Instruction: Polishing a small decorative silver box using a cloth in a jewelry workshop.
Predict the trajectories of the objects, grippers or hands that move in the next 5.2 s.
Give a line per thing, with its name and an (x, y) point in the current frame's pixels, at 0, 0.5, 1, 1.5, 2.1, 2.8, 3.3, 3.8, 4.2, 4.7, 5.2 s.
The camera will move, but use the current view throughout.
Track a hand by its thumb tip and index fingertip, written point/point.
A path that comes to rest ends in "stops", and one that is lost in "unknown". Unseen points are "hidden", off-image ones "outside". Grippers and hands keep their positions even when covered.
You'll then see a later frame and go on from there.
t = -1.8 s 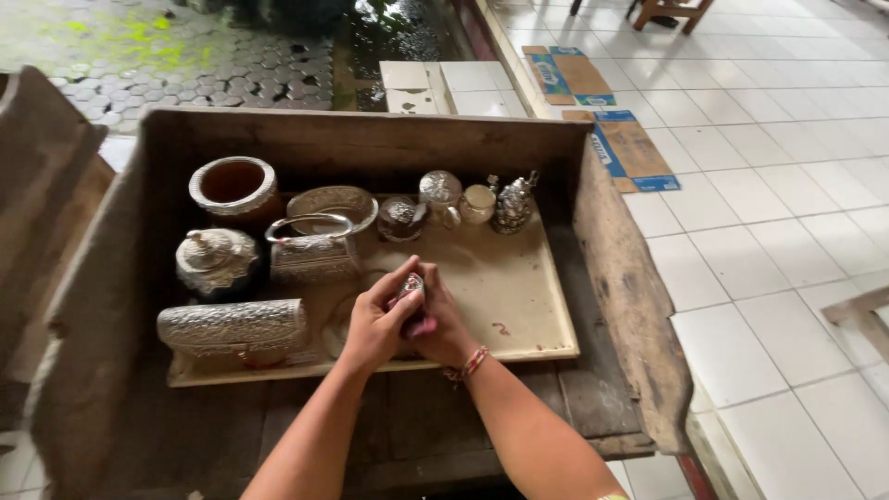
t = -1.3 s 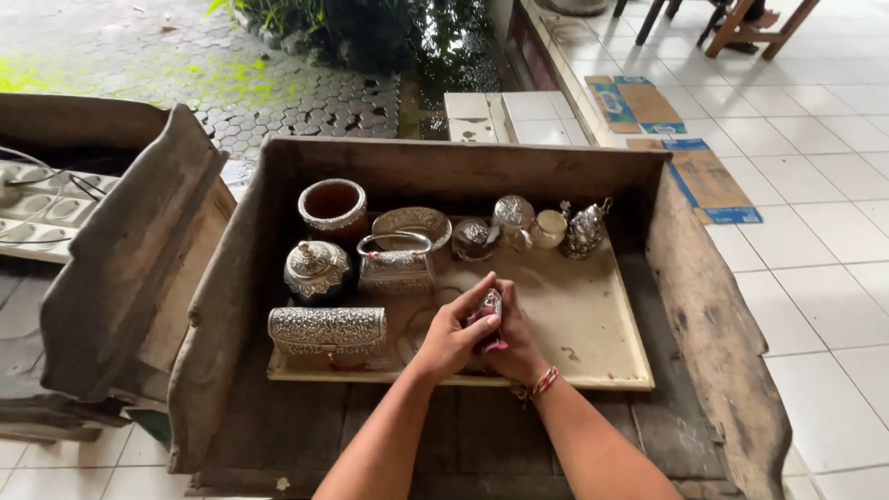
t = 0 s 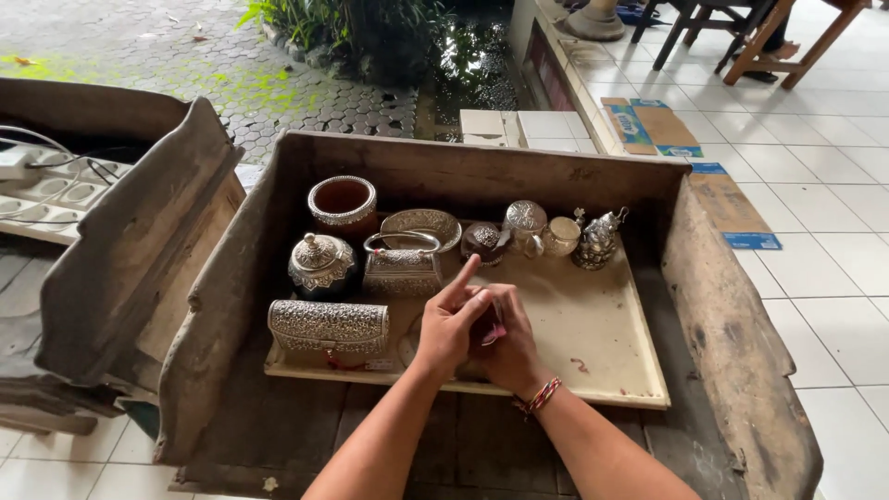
small pink polishing cloth: (490, 332) (490, 325) (486, 331) (476, 343) (488, 323) (484, 330) (480, 325) (479, 318) (479, 319) (478, 320) (479, 326)
left hand: (486, 296)/(475, 259) (488, 293)/(485, 264) (481, 299)/(496, 275) (471, 313)/(486, 279) (493, 293)/(504, 282) (490, 295)/(497, 282) (514, 344)/(508, 282) (512, 324)/(510, 281) (516, 328)/(506, 283) (516, 326)/(510, 285) (512, 339)/(511, 283)

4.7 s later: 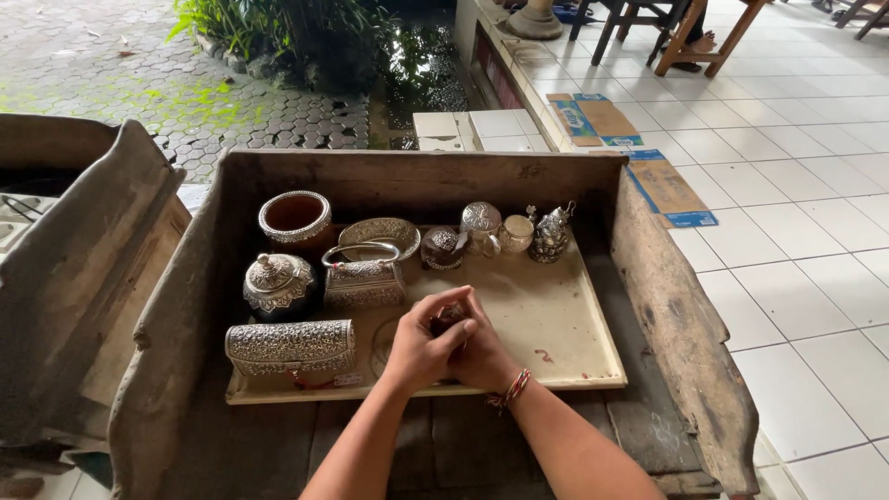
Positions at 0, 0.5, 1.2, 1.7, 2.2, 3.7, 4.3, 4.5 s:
small pink polishing cloth: (442, 325) (443, 331) (435, 333) (435, 333) (438, 332) (445, 364) (450, 354) (451, 352)
left hand: (479, 326)/(470, 287) (477, 339)/(471, 285) (473, 334)/(452, 279) (468, 324)/(451, 279) (471, 326)/(454, 276) (472, 345)/(465, 276) (472, 328)/(446, 275) (469, 324)/(458, 279)
right hand: (423, 362)/(433, 310) (436, 363)/(442, 309) (425, 375)/(433, 317) (428, 362)/(433, 315) (428, 347)/(437, 314) (434, 360)/(439, 311) (423, 366)/(431, 317) (437, 350)/(445, 305)

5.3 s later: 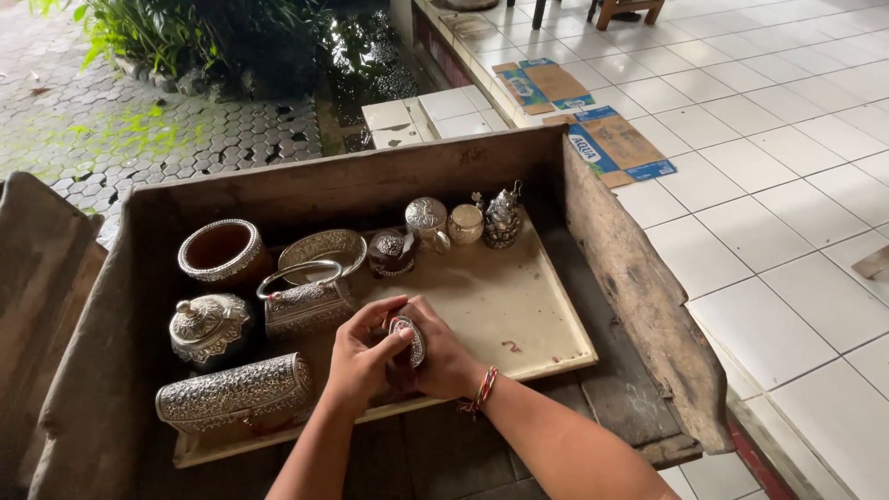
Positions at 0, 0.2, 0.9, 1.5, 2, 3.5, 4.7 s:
small embossed silver box: (407, 340) (407, 341) (395, 359) (401, 361) (398, 362) (413, 334) (413, 348)
small pink polishing cloth: (399, 364) (405, 363) (392, 358) (400, 345) (405, 331) (436, 355) (424, 330)
left hand: (413, 334)/(404, 295) (411, 320)/(404, 295) (377, 306)/(404, 314) (401, 319)/(409, 320) (400, 322)/(405, 311) (427, 348)/(417, 297) (419, 327)/(411, 333)
right hand: (384, 372)/(390, 326) (383, 380)/(389, 328) (386, 397)/(370, 326) (388, 394)/(374, 319) (374, 391)/(373, 321) (405, 353)/(405, 341) (412, 348)/(396, 320)

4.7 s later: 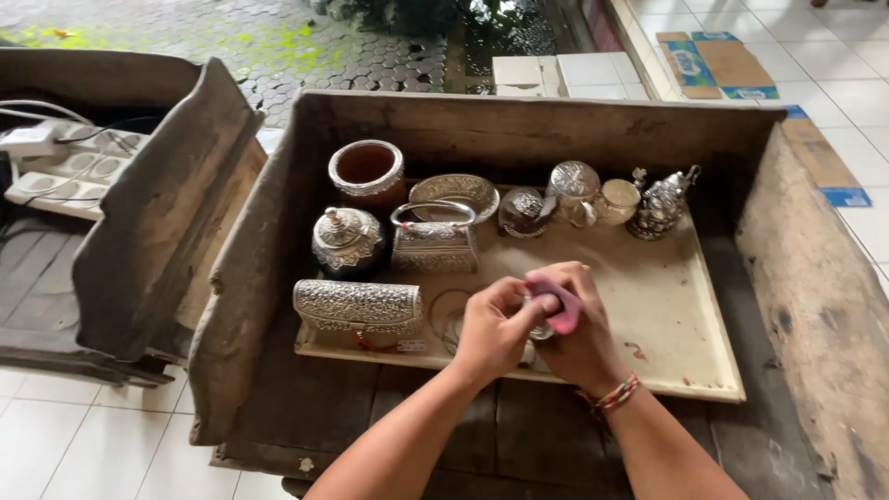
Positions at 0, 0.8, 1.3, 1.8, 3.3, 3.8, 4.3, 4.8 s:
small embossed silver box: (539, 318) (535, 315) (541, 314) (559, 299) (546, 306) (531, 327) (512, 300) (520, 306)
small pink polishing cloth: (556, 303) (553, 299) (545, 293) (549, 301) (519, 275) (538, 306) (538, 310) (553, 301)
left hand: (552, 299)/(539, 302) (545, 292)/(532, 297) (549, 277)/(549, 298) (552, 296)/(557, 294) (536, 288)/(525, 284) (562, 323)/(533, 272) (544, 325)/(514, 249) (557, 316)/(525, 254)
right hand: (535, 317)/(531, 285) (529, 305)/(523, 281) (536, 315)/(535, 274) (548, 316)/(567, 254) (511, 324)/(551, 250) (503, 356)/(525, 276) (544, 297)/(529, 293) (544, 304)/(558, 266)

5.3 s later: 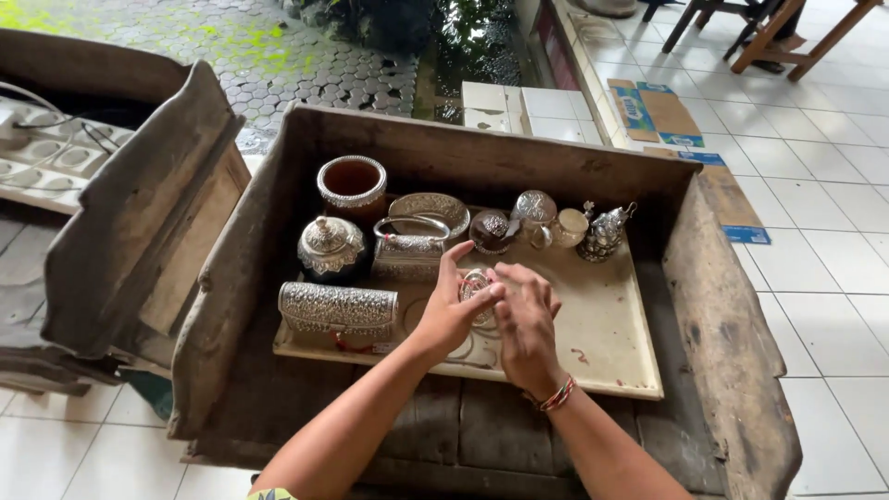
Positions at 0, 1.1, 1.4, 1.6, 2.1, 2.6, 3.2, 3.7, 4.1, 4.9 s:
small embossed silver box: (476, 292) (456, 297) (454, 295) (454, 293) (467, 303) (456, 296) (466, 313) (462, 301) (458, 290) (480, 304)
left hand: (498, 289)/(474, 244) (467, 284)/(454, 252) (465, 287)/(452, 255) (468, 289)/(452, 252) (493, 319)/(470, 266) (474, 304)/(460, 260) (475, 304)/(476, 274) (467, 291)/(469, 267) (471, 297)/(457, 247) (466, 292)/(481, 275)
right hand: (500, 304)/(486, 272) (476, 349)/(464, 303) (479, 342)/(460, 297) (471, 328)/(477, 281) (495, 323)/(483, 279) (493, 340)/(466, 300) (488, 341)/(474, 297) (481, 352)/(471, 301) (480, 360)/(471, 304) (485, 366)/(478, 307)

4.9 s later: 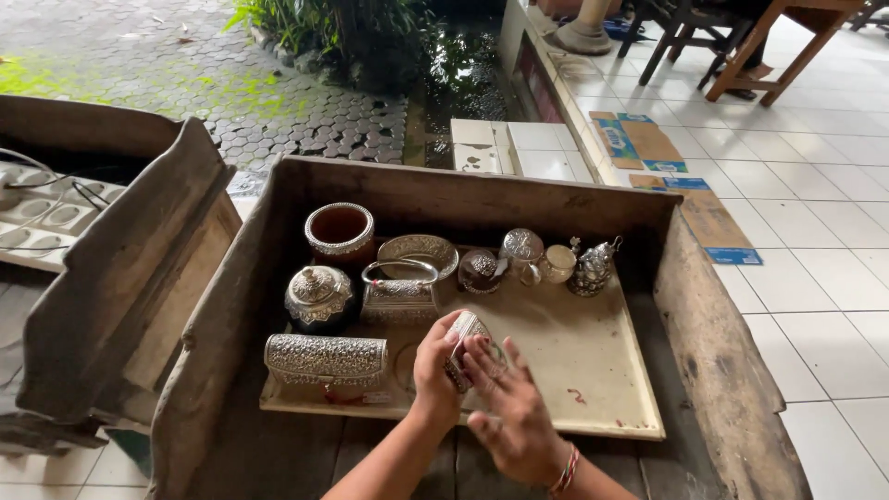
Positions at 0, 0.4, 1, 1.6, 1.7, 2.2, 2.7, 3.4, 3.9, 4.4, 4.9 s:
small embossed silver box: (468, 347) (467, 353) (465, 357) (462, 358) (456, 345) (468, 356) (472, 364) (454, 348) (447, 346) (439, 343) (438, 340)
small pink polishing cloth: (482, 346) (477, 345) (477, 345) (477, 350) (459, 354) (473, 349) (482, 336) (461, 366) (461, 344) (458, 339) (450, 347)
left hand: (454, 336)/(469, 317) (465, 349)/(476, 316) (456, 348)/(467, 321) (449, 348)/(467, 325) (437, 338)/(455, 320) (461, 351)/(472, 326) (470, 358)/(479, 322) (429, 341)/(454, 318) (418, 335)/(457, 318) (406, 332)/(452, 312) (406, 330)/(459, 313)
right hand: (474, 416)/(465, 353) (478, 391)/(478, 333) (483, 388)/(477, 334) (476, 387)/(479, 331) (456, 434)/(456, 366) (483, 387)/(478, 334) (493, 371)/(484, 324) (459, 428)/(453, 368) (464, 389)/(461, 339) (467, 376)/(470, 327) (464, 384)/(460, 332)

